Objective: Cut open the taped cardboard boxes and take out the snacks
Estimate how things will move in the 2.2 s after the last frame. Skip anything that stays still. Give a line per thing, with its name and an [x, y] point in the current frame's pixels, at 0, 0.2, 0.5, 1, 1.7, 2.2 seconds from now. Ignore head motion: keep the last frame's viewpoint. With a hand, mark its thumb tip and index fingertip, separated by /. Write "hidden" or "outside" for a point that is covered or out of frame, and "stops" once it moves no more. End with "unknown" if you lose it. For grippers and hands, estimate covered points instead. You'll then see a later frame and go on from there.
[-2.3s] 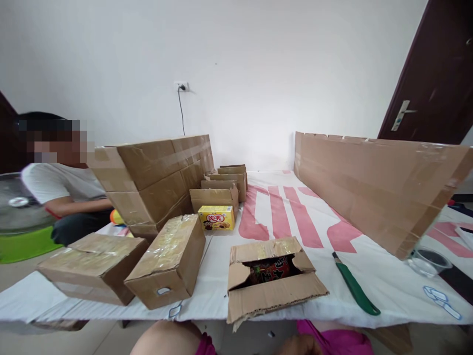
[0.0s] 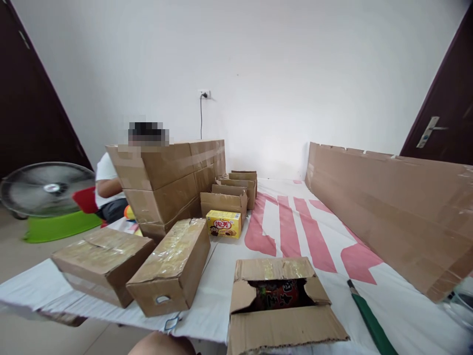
red snack bag: [279, 295] [279, 295] [279, 295] [279, 295] [272, 290] [280, 262]

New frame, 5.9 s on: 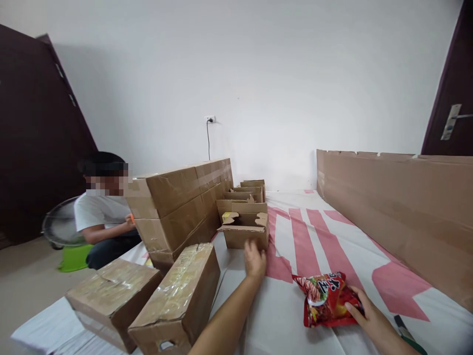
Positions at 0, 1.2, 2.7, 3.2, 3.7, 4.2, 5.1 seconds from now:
brown cardboard box with torn flaps: [245, 229] [223, 231] stops
red snack bag: [327, 299] [269, 280] [215, 256] stops
narrow taped cardboard box: [180, 299] [188, 292] [264, 311] [304, 344] [307, 353] [307, 346] [305, 348]
green utility knife: [408, 335] [408, 335] [408, 335] outside [297, 311] [338, 326] outside
left hand: [262, 250]/[259, 239] [190, 300]/[175, 287] [230, 312]/[227, 288] [258, 333]/[267, 327] [257, 337]/[262, 350] [255, 334]/[259, 351] [263, 333]/[262, 298]
right hand: [347, 302]/[345, 288] [276, 268]/[276, 263] outside outside/[418, 342] [310, 320]/[287, 298] [356, 331]/[333, 331] [383, 347]/[364, 329]

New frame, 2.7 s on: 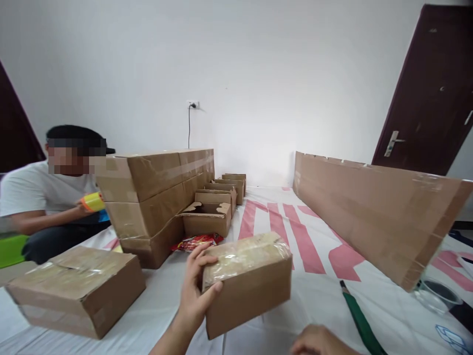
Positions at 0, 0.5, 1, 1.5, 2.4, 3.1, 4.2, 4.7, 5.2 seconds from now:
narrow taped cardboard box: [247, 281] [278, 304] [283, 311] [282, 306] [281, 306] [294, 316] [284, 314] [280, 317] [286, 318]
green utility knife: [360, 319] [353, 304] [265, 270] [296, 281] [331, 303] hidden [345, 309] stops
left hand: [220, 279]/[216, 264] [242, 297]/[248, 293] [240, 300]/[245, 309] [239, 298]/[242, 310] [246, 296]/[245, 271] [221, 273]/[225, 271] [252, 345]/[252, 348] [261, 334]/[267, 312] [262, 330]/[269, 311]
right hand: outside [363, 322]/[353, 296] [284, 281]/[267, 268] [315, 284]/[300, 288] [331, 294]/[320, 285] [328, 353]/[325, 334] outside/[271, 351] [389, 282]/[393, 282] [362, 274]/[361, 268]

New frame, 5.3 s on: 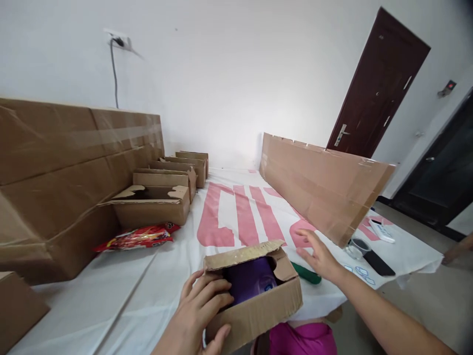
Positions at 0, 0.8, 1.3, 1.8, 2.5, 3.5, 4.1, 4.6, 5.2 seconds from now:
narrow taped cardboard box: [253, 293] [250, 297] [252, 295] [251, 297] [251, 297] [251, 295] [253, 296] [256, 293] [265, 317]
left hand: [229, 322]/[235, 302] [217, 309]/[225, 297] [216, 310]/[224, 301] [217, 311]/[226, 289] [219, 310]/[228, 279] [219, 313]/[228, 290] [220, 313]/[230, 283] [217, 299]/[225, 303] [241, 293]/[237, 312]
right hand: [298, 247]/[295, 233] [250, 268]/[245, 267] [236, 256]/[233, 261] [234, 257]/[231, 261] [230, 258]/[229, 258] [234, 262]/[227, 264] [229, 264]/[227, 268] [236, 250]/[235, 253] [247, 290]/[243, 297]

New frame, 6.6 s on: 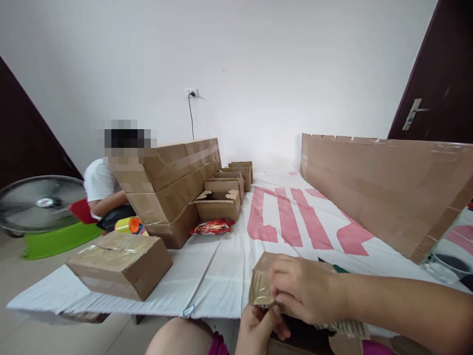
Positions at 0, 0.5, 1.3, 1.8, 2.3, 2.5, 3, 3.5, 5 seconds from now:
narrow taped cardboard box: [303, 309] [305, 307] [307, 308] [295, 286] [281, 261] [285, 263] [288, 266] [295, 284] [308, 292]
green utility knife: [337, 268] [337, 268] [351, 278] [356, 281] [338, 270] [349, 242] [315, 236] [321, 266] [338, 278]
left hand: [280, 305]/[281, 321] [274, 299]/[272, 311] [276, 296]/[271, 309] [273, 268]/[270, 274] [258, 243]/[257, 240] [259, 254]/[259, 246] [272, 256]/[267, 243] [271, 245]/[275, 250] [290, 244]/[286, 241]
right hand: [280, 297]/[276, 302] [285, 311]/[282, 317] [283, 294]/[286, 302] [338, 265]/[328, 252] [352, 279]/[334, 265] [349, 251]/[340, 236] [308, 245]/[312, 243] [315, 269]/[322, 271] [332, 283]/[332, 276]

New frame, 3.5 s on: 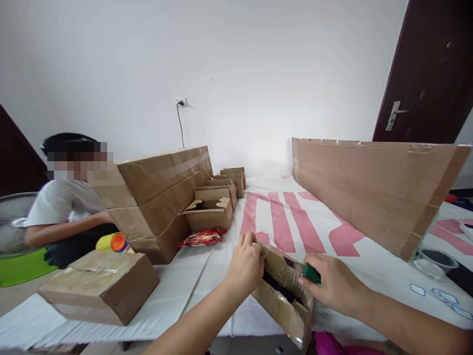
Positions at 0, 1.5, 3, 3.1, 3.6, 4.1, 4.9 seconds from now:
narrow taped cardboard box: [285, 294] [298, 301] [304, 300] [304, 300] [307, 296] [298, 297] [299, 299]
green utility knife: [310, 273] [328, 283] [307, 251] [307, 250] [317, 244] [403, 274] [353, 310]
left hand: [260, 255]/[264, 259] [280, 252]/[276, 249] [274, 262]/[278, 266] [274, 266]/[277, 269] [279, 259]/[280, 256] [253, 252]/[247, 248] [258, 271]/[256, 246]
right hand: [304, 277]/[311, 279] [320, 290]/[321, 283] [290, 248]/[292, 243] [291, 248]/[294, 243] [296, 251]/[296, 242] [406, 278]/[391, 272] [340, 331]/[332, 302]

